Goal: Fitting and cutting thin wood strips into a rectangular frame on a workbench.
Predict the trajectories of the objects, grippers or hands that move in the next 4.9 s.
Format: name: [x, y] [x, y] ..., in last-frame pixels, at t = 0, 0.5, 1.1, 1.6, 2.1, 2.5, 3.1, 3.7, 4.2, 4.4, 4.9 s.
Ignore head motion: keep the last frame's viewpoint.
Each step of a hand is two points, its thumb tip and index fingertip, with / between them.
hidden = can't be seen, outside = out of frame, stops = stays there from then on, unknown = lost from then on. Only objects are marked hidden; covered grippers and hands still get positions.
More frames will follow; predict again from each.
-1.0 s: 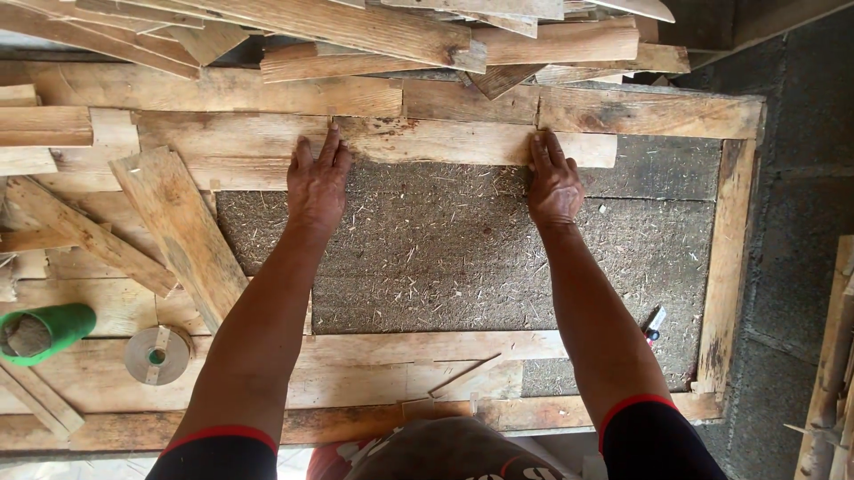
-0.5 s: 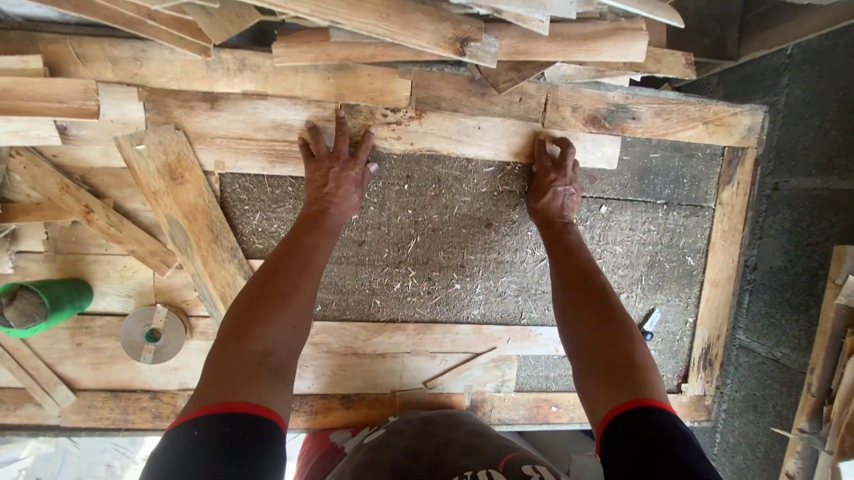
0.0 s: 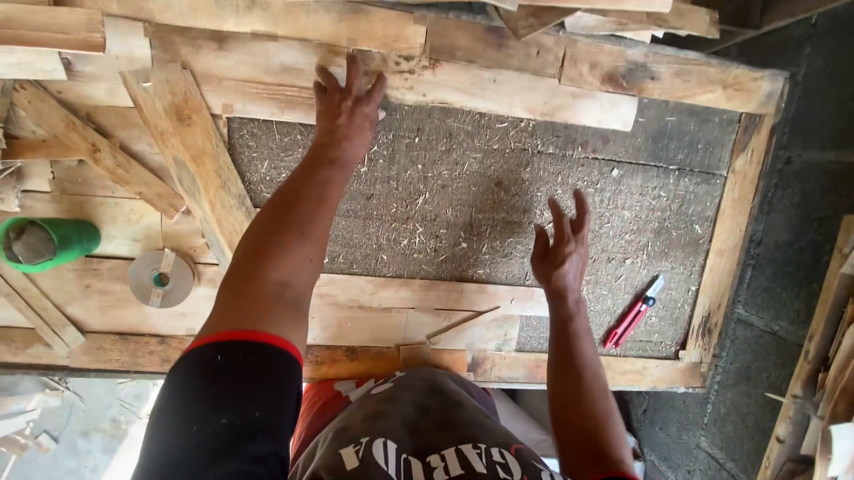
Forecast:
wide wood veneer plank: [191, 157] [191, 157] [191, 157] [191, 157] [191, 157] [191, 157] [191, 157] [191, 157] [191, 157] [221, 180] [243, 187]
thin wood sliver: [462, 323] [462, 323] [509, 311] [527, 317] [472, 409] [361, 405] [264, 402] hidden hidden hidden hidden
small veneer offcut: [432, 359] [432, 359] [446, 386] [441, 395] [436, 382] [403, 411] [248, 402] hidden hidden hidden hidden
left hand: [365, 114]/[386, 75] [392, 163]/[389, 126] [441, 384]/[412, 360] [429, 381]/[417, 373] [421, 381]/[411, 372] [399, 405]/[400, 400] [245, 408]/[236, 407] [162, 387]/[161, 403] [198, 240]/[174, 232] [210, 227]/[177, 217] [235, 224]/[230, 219]
right hand: [542, 222]/[552, 199] [536, 314]/[534, 302] [530, 311]/[528, 310] [532, 324]/[540, 315] [476, 382]/[461, 369] [432, 432]/[426, 413] [444, 363]/[445, 354] [431, 335]/[438, 330] stops

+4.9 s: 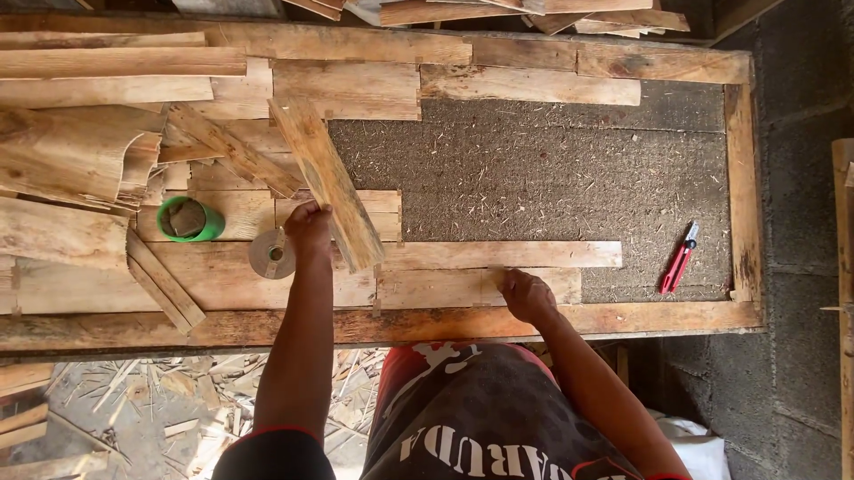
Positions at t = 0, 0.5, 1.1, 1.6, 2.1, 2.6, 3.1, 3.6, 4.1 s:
wide wood veneer plank: [328, 184] [362, 200] [318, 163] stops
long narrow wood strip: [236, 151] [236, 151] [246, 147] [248, 148] [368, 221] [529, 224] [528, 233] [490, 232] [512, 198]
left hand: [329, 206]/[324, 204] [344, 241]/[339, 231] [314, 187]/[314, 183] [298, 184]/[298, 182] [406, 272]/[400, 270] [440, 295]/[444, 290] [416, 263]/[406, 259] [378, 245]/[373, 249] [422, 199]/[414, 191]
right hand: [500, 284]/[507, 282] [496, 280]/[504, 280] [469, 288]/[473, 284] [475, 287]/[477, 291] [475, 286]/[475, 290] [521, 224]/[514, 214] [574, 202]/[568, 203] [596, 206]/[590, 202] [613, 190]/[611, 191]

